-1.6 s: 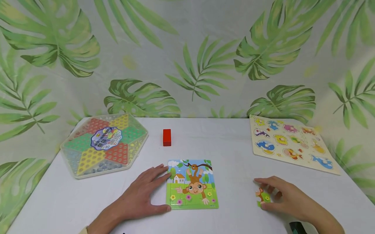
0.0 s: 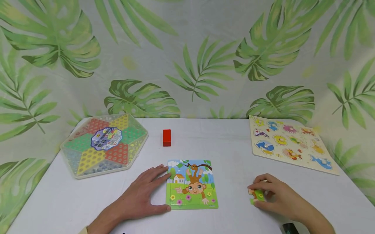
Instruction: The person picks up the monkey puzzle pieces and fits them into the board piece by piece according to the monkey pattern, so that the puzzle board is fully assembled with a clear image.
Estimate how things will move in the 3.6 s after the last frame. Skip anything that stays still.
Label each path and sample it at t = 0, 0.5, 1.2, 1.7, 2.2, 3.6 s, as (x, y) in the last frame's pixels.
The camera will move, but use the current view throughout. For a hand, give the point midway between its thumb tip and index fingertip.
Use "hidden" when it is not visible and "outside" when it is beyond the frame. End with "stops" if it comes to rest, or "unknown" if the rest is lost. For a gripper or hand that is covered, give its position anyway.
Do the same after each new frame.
green monkey jigsaw piece: (257, 196) (253, 194) (250, 191) (243, 189) (236, 183) hidden
right hand: (253, 196) (250, 193) (247, 192) (242, 190) (234, 183) unknown

